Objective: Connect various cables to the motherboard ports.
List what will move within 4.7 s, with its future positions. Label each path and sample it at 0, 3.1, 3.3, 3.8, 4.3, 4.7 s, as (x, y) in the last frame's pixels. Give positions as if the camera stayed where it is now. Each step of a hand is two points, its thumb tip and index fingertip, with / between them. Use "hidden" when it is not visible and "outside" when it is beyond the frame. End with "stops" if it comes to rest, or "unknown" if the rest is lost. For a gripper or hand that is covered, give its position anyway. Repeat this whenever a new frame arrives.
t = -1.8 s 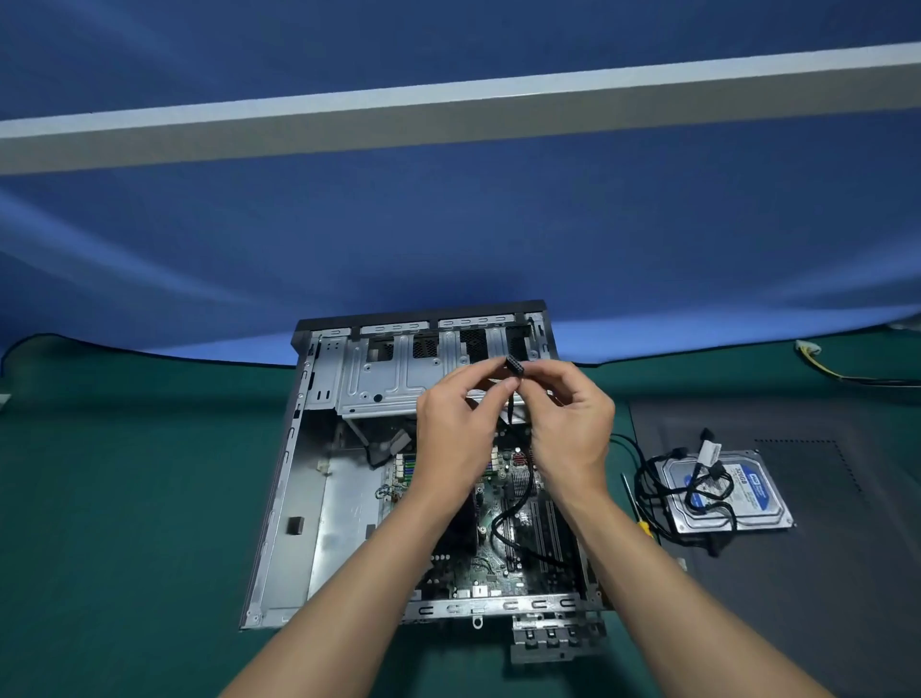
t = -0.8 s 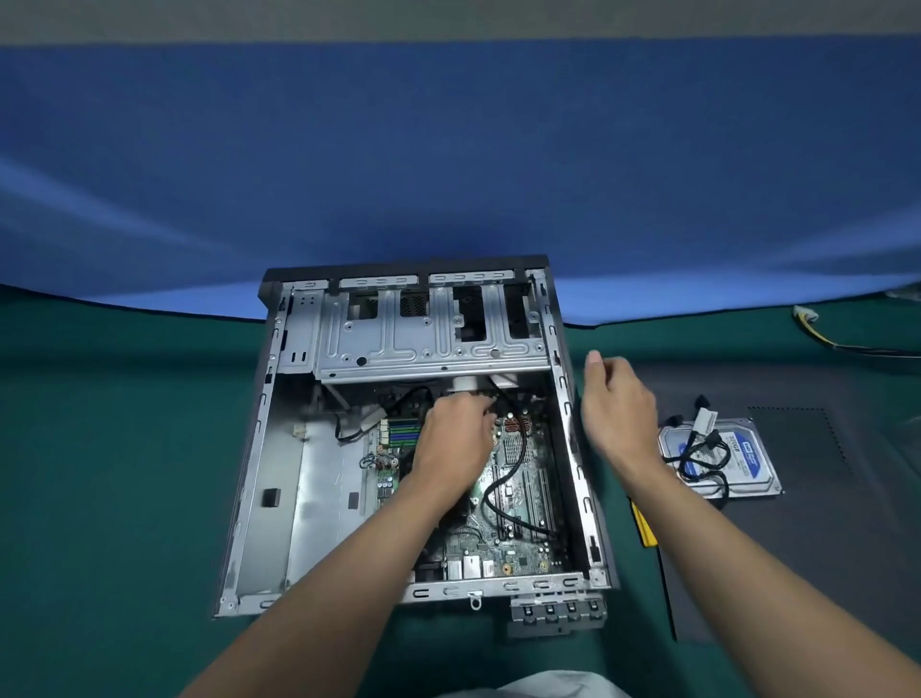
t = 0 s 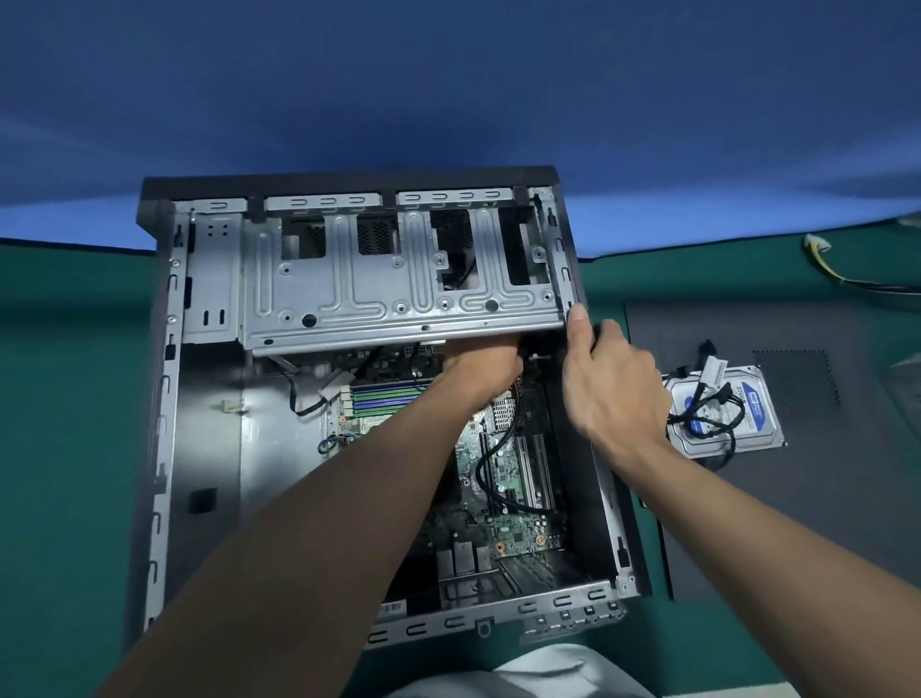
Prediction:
black internal case cable: (498, 445) (500, 437) (492, 452) (509, 461) stops
left hand: (509, 355)/(500, 373) (528, 332)/(511, 345) (499, 374)/(488, 374) (412, 477)/(394, 416) (530, 405)/(512, 341) (667, 400)/(602, 322)
right hand: (584, 304)/(587, 349) (577, 304)/(580, 341) (574, 304)/(584, 334) (578, 372)/(575, 312) (564, 388)/(555, 335) (715, 442)/(709, 421)

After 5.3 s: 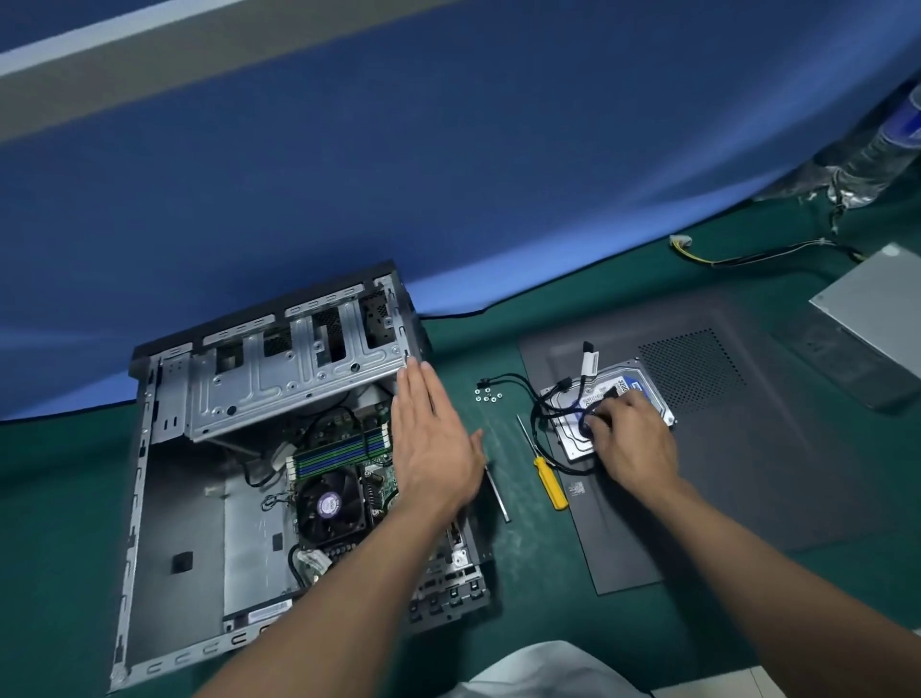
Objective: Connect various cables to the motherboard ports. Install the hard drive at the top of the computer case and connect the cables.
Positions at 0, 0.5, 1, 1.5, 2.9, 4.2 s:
3.5-inch hard drive: (616, 402) (616, 402) (616, 402) (600, 408) (606, 368) (413, 375)
black SATA power cable: (573, 419) (559, 410) (556, 429) (521, 440) stops
left hand: (479, 419)/(413, 360) (520, 431)/(496, 375) (509, 441)/(514, 419) (505, 434)/(497, 412) (534, 374)/(530, 388) (419, 357)/(412, 349)
right hand: (591, 414)/(598, 415) (577, 401)/(579, 397) (571, 410)/(573, 413) (623, 424)/(629, 386) (632, 367)/(579, 358) (531, 351)/(502, 372)

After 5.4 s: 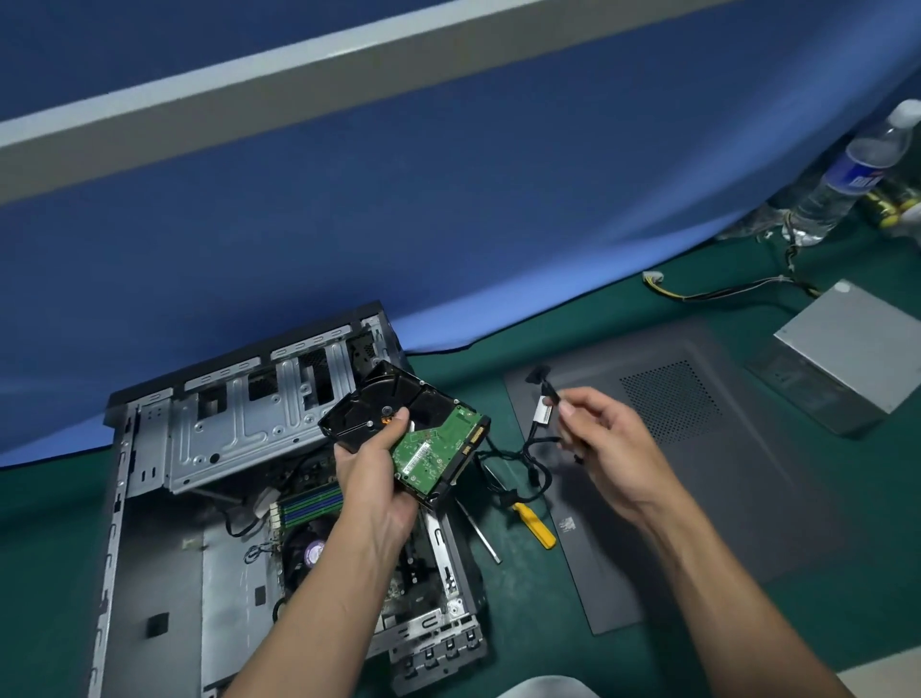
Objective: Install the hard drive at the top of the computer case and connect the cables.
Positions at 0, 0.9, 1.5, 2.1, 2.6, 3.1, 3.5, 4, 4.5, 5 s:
3.5-inch hard drive: (406, 432) (413, 358) (389, 334) (376, 328) (374, 323) (361, 321) (355, 338) (311, 366) (281, 375) (291, 382)
black SATA power cable: (528, 463) (508, 456) (492, 453) (498, 464) (486, 450) (496, 470) (478, 469) (470, 437) stops
black SATA data cable with white tag: (524, 443) (524, 443) (524, 443) (524, 443) (524, 443) (524, 443) (524, 443) (523, 438) (503, 395) (524, 412)
left hand: (420, 414)/(387, 410) (430, 341)/(410, 335) (409, 319)/(352, 300) (397, 313)/(335, 294) (388, 308)/(338, 301) (382, 310)/(323, 295) (375, 327)/(323, 313) (335, 346)/(291, 345) (298, 354)/(291, 340) (303, 356)/(287, 348)
right hand: (557, 405)/(543, 407) (543, 406)/(513, 452) (509, 389)/(500, 419) (507, 381)/(503, 416) (505, 375)/(492, 406) (495, 380)/(512, 427) (472, 371)/(488, 411) (518, 411)/(516, 414) (497, 395)/(512, 388) (511, 407)/(505, 403)

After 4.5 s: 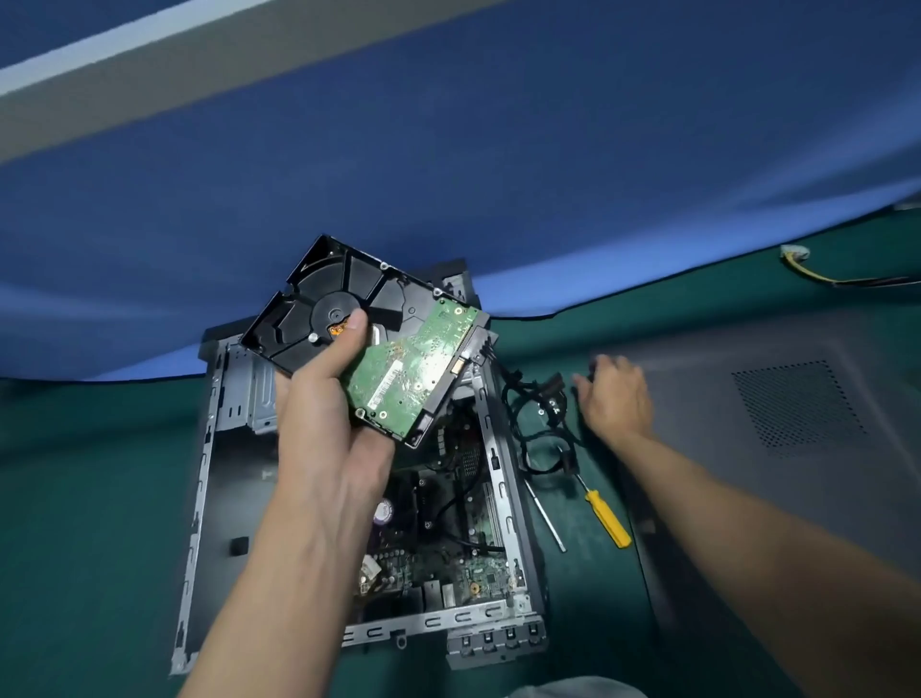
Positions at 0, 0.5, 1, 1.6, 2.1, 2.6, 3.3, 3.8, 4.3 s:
3.5-inch hard drive: (364, 340) (374, 348) (411, 343) (421, 326) (382, 305) (370, 303) (367, 302) (352, 293) (347, 297)
black SATA power cable: (537, 419) (535, 421) (558, 444) (541, 493) (518, 495) (525, 499) (506, 473) (504, 492) (510, 499)
black SATA data cable with white tag: (589, 374) (610, 398) (644, 471) outside (610, 693) (528, 591) outside outside outside
left hand: (384, 319)/(376, 300) (390, 322)/(370, 307) (436, 326)/(366, 313) (445, 310)/(380, 285) (409, 285)/(343, 269) (398, 283)/(326, 260) (395, 283)/(329, 275) (379, 281)/(304, 257) (368, 282)/(305, 269)
right hand: (582, 374)/(600, 369) (597, 390)/(590, 385) (644, 365)/(621, 382) (558, 428)/(526, 451) (513, 403)/(473, 429) (516, 390)/(493, 402) (521, 374)/(499, 398) (501, 375)/(483, 447) (474, 387)/(458, 443)

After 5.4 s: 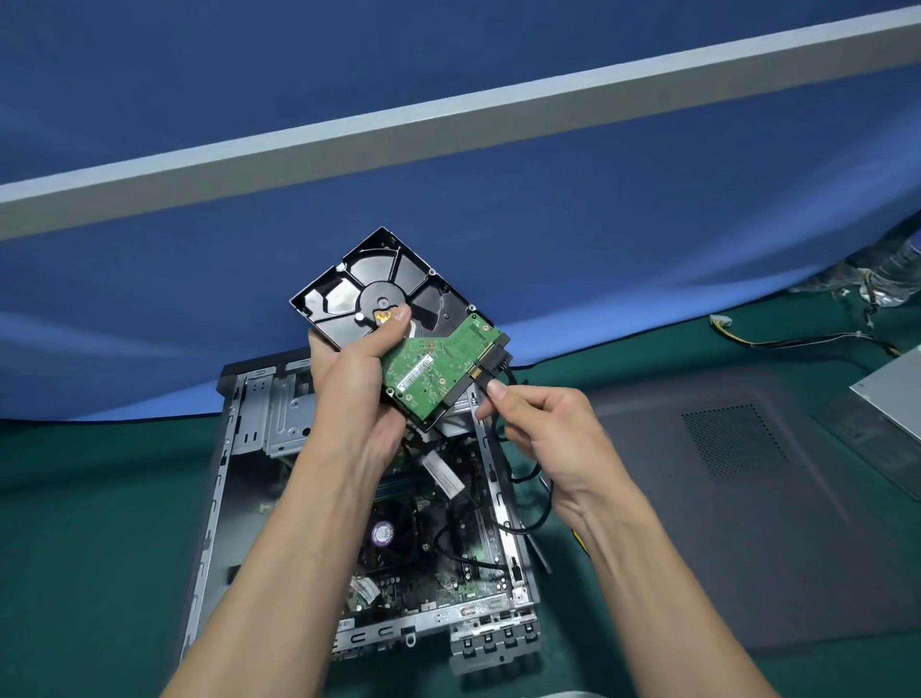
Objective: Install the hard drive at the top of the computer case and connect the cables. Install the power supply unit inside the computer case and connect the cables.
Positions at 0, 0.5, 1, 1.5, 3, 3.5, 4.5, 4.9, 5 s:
3.5-inch hard drive: (400, 327) (397, 336) (403, 338) (401, 325) (388, 380) (399, 380) stops
black SATA power cable: (518, 469) (523, 470) (516, 439) (514, 434) (508, 385) (519, 413) stops
black SATA data cable with white tag: (544, 514) (546, 527) (544, 481) (524, 472) (502, 390) (545, 366) stops
gray power supply unit: (884, 416) (884, 416) (884, 416) (884, 416) (884, 416) (884, 416) (884, 416) (914, 414) (911, 412)
left hand: (422, 318)/(386, 304) (420, 320)/(394, 320) (426, 325)/(396, 319) (425, 314)/(385, 305) (378, 372)/(389, 404) (527, 411)/(493, 417) (571, 486)/(540, 469) (562, 484)/(533, 487) (563, 484)/(534, 488)
right hand: (484, 381)/(477, 418) (486, 369)/(483, 413) (494, 381)/(486, 391) (491, 365)/(486, 388) (506, 375)/(499, 356) (574, 405)/(570, 394) (827, 454)/(861, 430) (859, 421)/(916, 372) (849, 427)/(912, 376)

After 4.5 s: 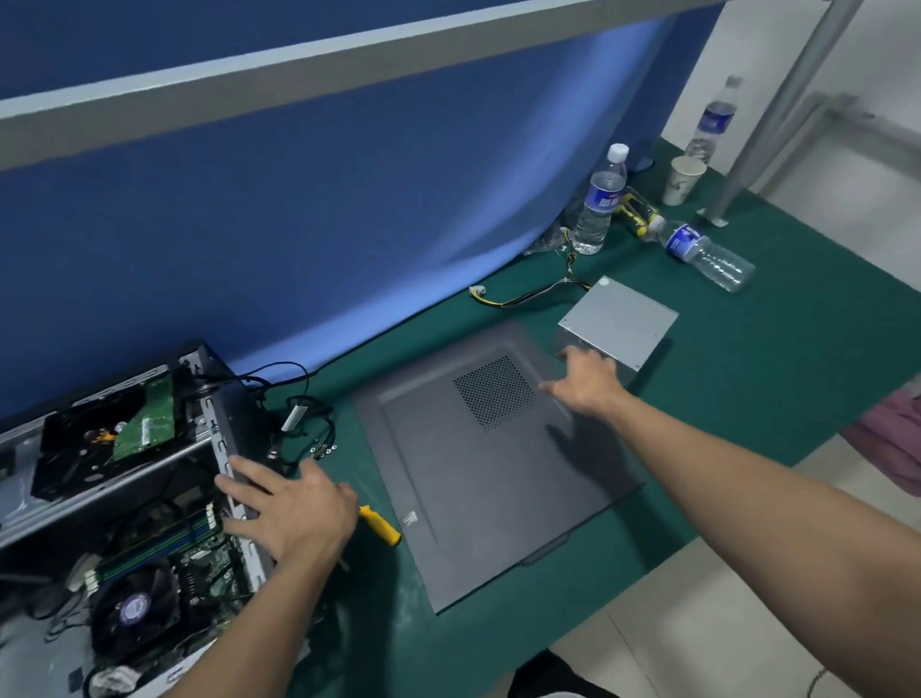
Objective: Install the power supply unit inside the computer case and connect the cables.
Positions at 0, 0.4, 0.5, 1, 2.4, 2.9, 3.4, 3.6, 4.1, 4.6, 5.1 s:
gray power supply unit: (616, 330) (614, 334) (613, 333) (610, 343) (404, 421) (58, 541) outside outside outside outside outside
left hand: (337, 482)/(308, 475) (337, 481)/(309, 495) (337, 481)/(309, 496) (339, 479)/(314, 487) (335, 375)/(366, 395) outside outside outside outside outside outside
right hand: (540, 384)/(564, 357) (569, 350)/(600, 302) (565, 357)/(598, 305) (565, 365)/(568, 302) (355, 425)/(390, 308) (147, 426)/(189, 394) outside outside outside outside outside

